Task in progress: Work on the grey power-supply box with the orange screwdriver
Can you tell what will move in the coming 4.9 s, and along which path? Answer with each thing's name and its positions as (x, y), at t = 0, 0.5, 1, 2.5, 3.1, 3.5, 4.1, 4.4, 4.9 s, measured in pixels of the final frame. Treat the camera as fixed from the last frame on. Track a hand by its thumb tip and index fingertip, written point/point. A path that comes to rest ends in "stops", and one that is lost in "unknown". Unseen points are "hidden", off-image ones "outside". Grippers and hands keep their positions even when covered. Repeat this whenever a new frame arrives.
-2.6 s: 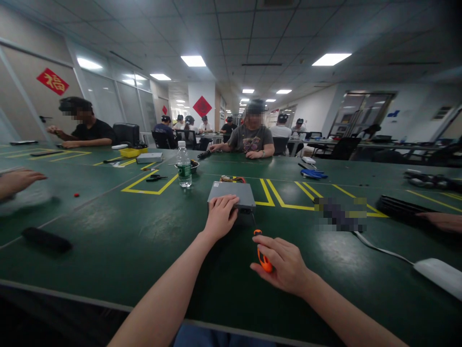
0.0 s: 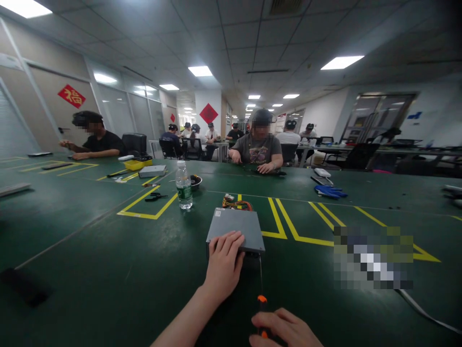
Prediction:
orange and black screwdriver: hidden hidden (261, 303) (275, 329) (270, 323) (268, 322) (268, 322) (270, 323) (252, 324)

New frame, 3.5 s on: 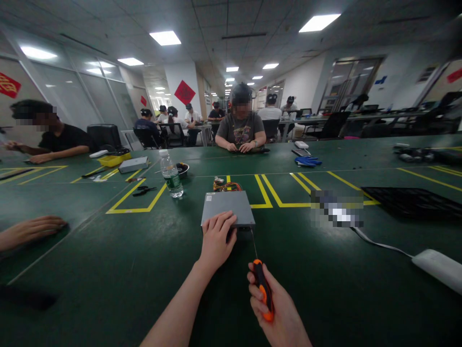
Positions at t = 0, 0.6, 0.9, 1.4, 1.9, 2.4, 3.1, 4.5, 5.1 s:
orange and black screwdriver: (260, 273) (260, 272) (261, 273) (248, 277) (248, 273) stops
right hand: (262, 266)/(253, 268) (259, 264)/(254, 270) (261, 264)/(253, 270) (249, 265)/(237, 272) (244, 262)/(241, 269) (245, 262)/(240, 268) (245, 263)/(238, 266) (245, 264)/(234, 267) (243, 263)/(238, 269)

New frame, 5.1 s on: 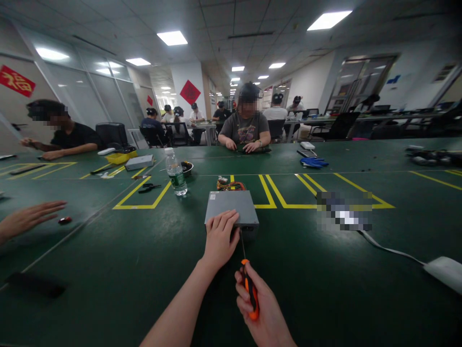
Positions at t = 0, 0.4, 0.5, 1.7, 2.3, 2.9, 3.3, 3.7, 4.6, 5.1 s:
orange and black screwdriver: (248, 273) (248, 273) (249, 273) (264, 278) (266, 273) (265, 273) (263, 273) (263, 273) (265, 274) (268, 271)
right hand: (246, 262)/(241, 267) (248, 263)/(241, 267) (249, 263)/(240, 266) (263, 266)/(254, 273) (262, 265)/(261, 270) (263, 266)/(258, 267) (260, 266)/(257, 268) (261, 265)/(256, 271) (265, 260)/(255, 270) (264, 254)/(255, 265)

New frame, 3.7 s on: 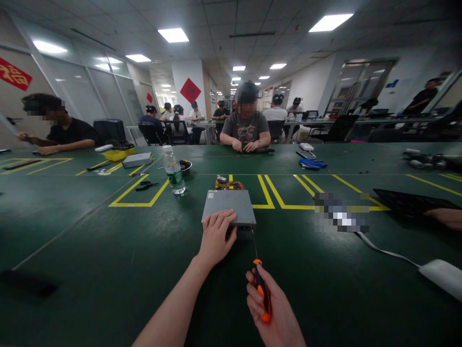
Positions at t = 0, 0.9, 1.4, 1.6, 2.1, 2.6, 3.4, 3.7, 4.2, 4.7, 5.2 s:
orange and black screwdriver: (260, 273) (261, 274) (264, 272) (268, 274) (266, 271) (251, 275) (248, 271) stops
right hand: (257, 265)/(253, 271) (262, 260)/(252, 270) (261, 254)/(252, 265) (260, 259)/(260, 268) (265, 262)/(259, 265) (254, 266)/(243, 271) (243, 260)/(245, 270) (247, 260)/(239, 262) (247, 260)/(237, 262) (249, 259)/(243, 263) (248, 260)/(242, 261)

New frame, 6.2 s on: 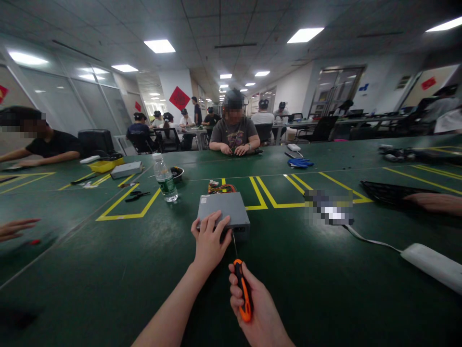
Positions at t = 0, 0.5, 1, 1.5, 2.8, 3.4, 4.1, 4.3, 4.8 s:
orange and black screwdriver: (240, 274) (242, 274) (241, 273) (240, 274) (256, 273) stops
right hand: (242, 264)/(231, 266) (242, 264)/(235, 267) (240, 263)/(236, 267) (242, 265)/(231, 267) (257, 265)/(248, 267) (256, 267)/(252, 269) (257, 267)/(248, 268) (256, 267)/(251, 270) (256, 267)/(248, 265)

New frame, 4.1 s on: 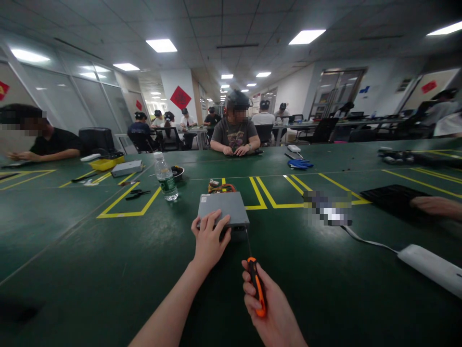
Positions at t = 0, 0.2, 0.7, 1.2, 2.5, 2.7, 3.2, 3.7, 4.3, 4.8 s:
orange and black screwdriver: (255, 271) (255, 270) (254, 271) (254, 271) (241, 272) (240, 272) (236, 272) stops
right hand: (256, 265)/(247, 266) (255, 265)/(250, 267) (255, 265)/(247, 263) (255, 263)/(248, 265) (242, 262)/(233, 266) (240, 262)/(234, 265) stops

